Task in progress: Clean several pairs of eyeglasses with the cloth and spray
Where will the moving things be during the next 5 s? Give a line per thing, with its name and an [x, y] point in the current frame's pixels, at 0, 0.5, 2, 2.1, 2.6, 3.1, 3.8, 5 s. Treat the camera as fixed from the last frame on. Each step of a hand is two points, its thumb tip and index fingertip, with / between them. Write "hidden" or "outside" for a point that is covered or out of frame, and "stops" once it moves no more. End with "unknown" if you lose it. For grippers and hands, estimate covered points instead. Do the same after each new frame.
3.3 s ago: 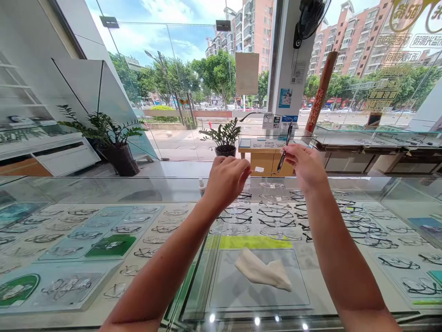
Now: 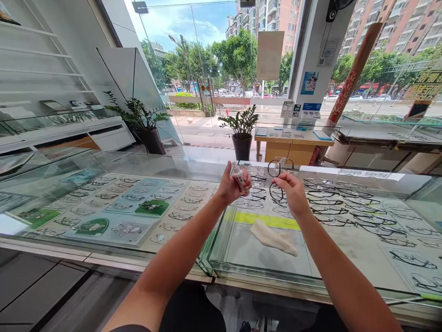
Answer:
black round-framed eyeglasses: [276, 181] [267, 185] [274, 181] [274, 181] [277, 179] [282, 176] [293, 171] [274, 182]
small spray bottle: [238, 176] [246, 184] [236, 176] [225, 173] [217, 177] stops
beige cleaning cloth: [274, 238] [274, 238] [274, 238] [274, 238] [274, 238] [274, 238] [282, 242] [254, 188]
left hand: [230, 159]/[242, 181] [250, 171]/[251, 187] [236, 163]/[241, 178] [223, 160]/[229, 173] [212, 166]/[218, 174] unknown
right hand: [276, 178]/[276, 183] [267, 185]/[268, 189] [275, 179]/[276, 182] [276, 179]/[277, 182] [279, 177]/[279, 180] [284, 174]/[285, 177] [294, 169]/[295, 172] [275, 180]/[276, 184]

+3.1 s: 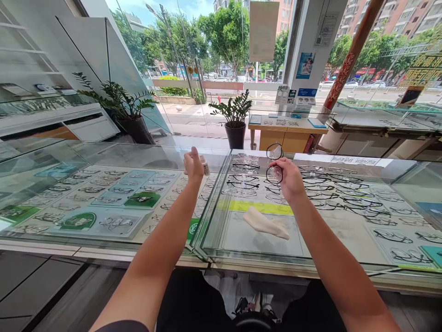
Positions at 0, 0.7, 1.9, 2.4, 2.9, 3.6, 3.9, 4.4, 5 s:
black round-framed eyeglasses: [275, 163] [285, 158] [266, 170] [265, 171] [264, 171] [262, 173] [258, 176] stops
beige cleaning cloth: [266, 223] [274, 228] [246, 176] [246, 176] [247, 176] [246, 177] [245, 177] [247, 178] [248, 180]
right hand: [277, 161]/[277, 164] [287, 156]/[287, 159] [267, 168]/[268, 172] [265, 169]/[266, 173] [265, 168]/[266, 173] [262, 172]/[263, 177] [258, 175]/[259, 179] stops

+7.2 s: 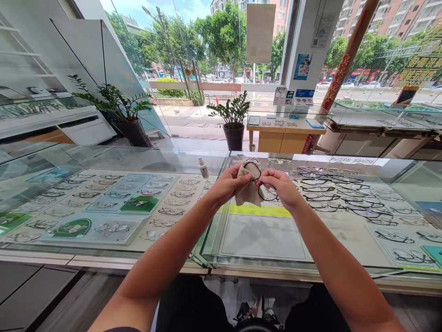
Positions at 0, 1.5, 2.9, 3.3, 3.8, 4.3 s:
black round-framed eyeglasses: [260, 181] [260, 181] [255, 181] [251, 185] [257, 179] [269, 166]
left hand: [253, 176]/[254, 172] [253, 176]/[254, 172] [255, 177]/[252, 171] [246, 164]/[244, 176] [245, 162]/[248, 171] [255, 171]/[255, 180]
right hand: [260, 178]/[262, 184] [260, 177]/[261, 183] [255, 178]/[256, 185] [249, 181]/[251, 189] [257, 174]/[258, 180] [270, 165]/[268, 169]

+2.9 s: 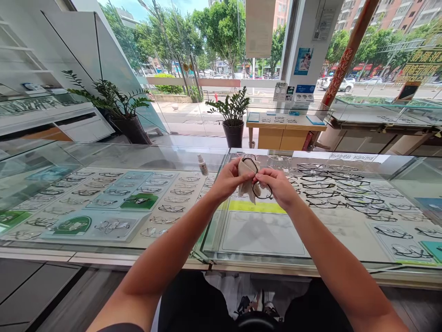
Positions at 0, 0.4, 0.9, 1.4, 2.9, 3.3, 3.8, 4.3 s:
black round-framed eyeglasses: [256, 178] [252, 182] [257, 176] [269, 163] [260, 167] stops
beige cleaning cloth: [247, 179] [243, 185] [249, 181] [252, 189] [257, 193] [256, 192] stops
left hand: [255, 174]/[252, 169] [246, 161]/[244, 173] [245, 159]/[248, 168] [255, 168]/[255, 177] [259, 172]/[263, 177] [263, 175]/[262, 176] [268, 184]/[265, 178] [271, 184]/[265, 178]
right hand: [255, 176]/[256, 182] [249, 179]/[251, 187] [257, 171]/[258, 177] [270, 161]/[269, 166] [262, 166]/[261, 170] [260, 168]/[260, 171] [263, 166]/[263, 169] [263, 165]/[262, 169]

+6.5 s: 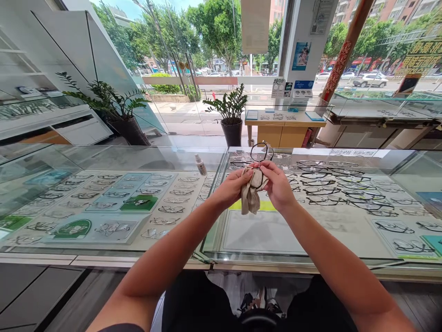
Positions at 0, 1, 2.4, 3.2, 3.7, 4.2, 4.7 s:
black round-framed eyeglasses: [259, 165] [261, 164] [274, 160] [260, 169] [285, 155] [277, 178] [279, 186]
beige cleaning cloth: [251, 192] [253, 190] [267, 192] [254, 182] [263, 221] stops
left hand: [256, 171]/[258, 178] [256, 169]/[258, 178] [267, 185]/[267, 180] [254, 172]/[257, 173] [273, 206]/[278, 210] [263, 189]/[250, 151] [266, 199]/[263, 168]
right hand: [259, 166]/[258, 168] [264, 163]/[262, 165] [272, 160]/[270, 164] [262, 170]/[260, 178] [288, 153]/[286, 158] [278, 176]/[279, 180] [278, 185]/[282, 189]

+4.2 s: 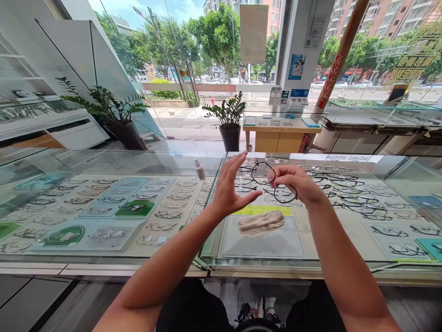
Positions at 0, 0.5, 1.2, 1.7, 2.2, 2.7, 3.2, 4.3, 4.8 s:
black round-framed eyeglasses: [274, 183] [276, 190] [266, 132] [267, 113] [262, 113] [265, 116] [261, 114] stops
left hand: [261, 193]/[249, 156] [264, 203]/[261, 173] [253, 150]/[239, 121] [255, 128]/[237, 101] [253, 126]/[236, 106] [256, 130]/[238, 103] [248, 125]/[230, 110] [253, 126]/[230, 109] [249, 126]/[234, 117]
right hand: [276, 181]/[276, 184] [276, 189]/[279, 192] [294, 138]/[285, 128] [281, 134]/[298, 102] [277, 127]/[290, 112] [276, 132]/[288, 114] [279, 128]/[289, 110] [275, 130]/[281, 120] [278, 126]/[287, 111]

